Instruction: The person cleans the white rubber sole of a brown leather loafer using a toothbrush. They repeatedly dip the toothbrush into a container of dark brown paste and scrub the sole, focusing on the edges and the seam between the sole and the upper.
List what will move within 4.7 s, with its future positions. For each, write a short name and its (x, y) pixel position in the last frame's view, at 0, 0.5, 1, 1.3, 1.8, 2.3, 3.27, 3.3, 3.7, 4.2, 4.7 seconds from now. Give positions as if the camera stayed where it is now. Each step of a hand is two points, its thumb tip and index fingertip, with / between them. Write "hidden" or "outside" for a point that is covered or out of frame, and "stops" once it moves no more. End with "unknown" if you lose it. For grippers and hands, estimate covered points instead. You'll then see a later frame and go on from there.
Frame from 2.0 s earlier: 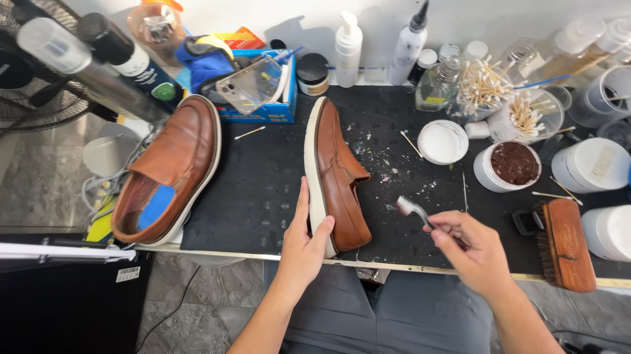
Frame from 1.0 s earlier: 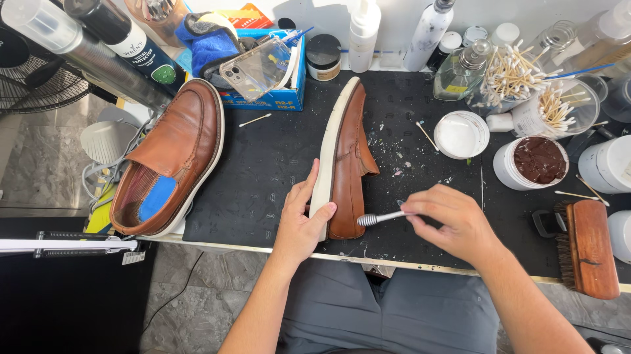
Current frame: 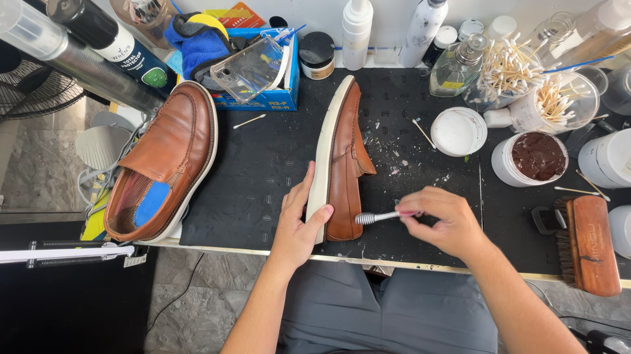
brown leather loafer with white sole: (340, 159) (343, 159) (330, 160) (325, 159) (325, 158) (329, 157) (328, 156) (328, 156) (333, 159) stops
white and pink toothbrush: (397, 214) (398, 218) (387, 209) (382, 228) (384, 223) (385, 218) (387, 213) (387, 218) (391, 181) (388, 193) (388, 227)
left hand: (332, 209)/(312, 166) (334, 217)/(312, 175) (312, 203)/(305, 166) (304, 197)/(302, 163) (302, 193)/(302, 162) (304, 190)/(303, 160) (300, 188)/(303, 159) (301, 188)/(304, 159) (312, 197)/(307, 162) stops
right hand: (405, 220)/(401, 210) (405, 221)/(403, 212) (396, 217)/(394, 205) (394, 227)/(390, 217) (392, 223)/(391, 213) (394, 219)/(395, 213) (396, 219)/(396, 209) (397, 222)/(396, 211) (399, 199)/(399, 187) (396, 203)/(394, 189) (397, 229)/(397, 219)

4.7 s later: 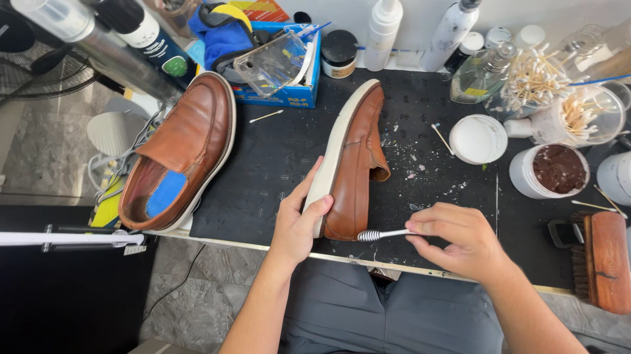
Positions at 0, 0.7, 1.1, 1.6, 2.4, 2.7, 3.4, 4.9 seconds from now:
brown leather loafer with white sole: (348, 161) (348, 165) (351, 165) (357, 166) (361, 165) (360, 166) (354, 158) (366, 154)
white and pink toothbrush: (403, 232) (402, 206) (398, 210) (386, 226) (406, 204) (392, 246) (411, 214) (610, 210)
left hand: (331, 199)/(324, 161) (331, 203)/(321, 163) (333, 208)/(324, 166) (333, 204)/(332, 170) (335, 204)/(333, 170) (334, 205)/(332, 171) (319, 183)/(326, 160) (330, 181)/(342, 159)
right hand: (412, 235)/(414, 225) (408, 209)/(411, 199) (404, 215)/(407, 207) (393, 226)/(399, 222) (407, 216)/(413, 211) (397, 244)/(404, 240) (414, 225)/(421, 219) (611, 220)/(621, 222)

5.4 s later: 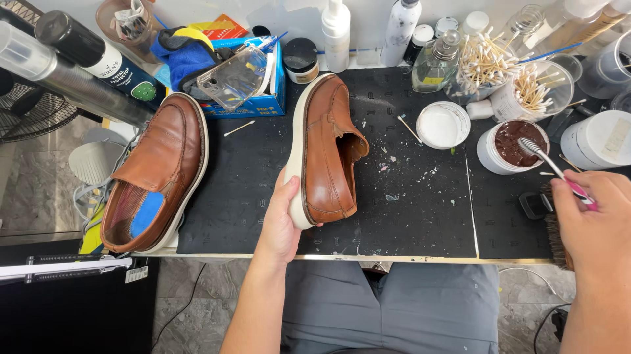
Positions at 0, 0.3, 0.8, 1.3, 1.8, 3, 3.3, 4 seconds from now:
brown leather loafer with white sole: (325, 149) (324, 148) (333, 150) (337, 155) (335, 155) (338, 160) (334, 159) (332, 159)
white and pink toothbrush: (555, 170) (549, 168) (560, 171) (431, 222) (398, 210) (394, 217) (392, 209) (388, 209)
left hand: (291, 176)/(308, 157) (291, 177)/(305, 156) (305, 179)/(311, 157) (313, 183)/(312, 155) (311, 183)/(312, 156) (315, 190)/(314, 161) (311, 189)/(313, 160) (305, 189)/(310, 162)
right hand: (559, 186)/(567, 181) (554, 181)/(563, 179) (559, 183)/(567, 184) (442, 225)/(449, 214) (404, 216)/(407, 205) (400, 219)/(401, 210) (399, 214)/(402, 204) (393, 213)/(399, 205)

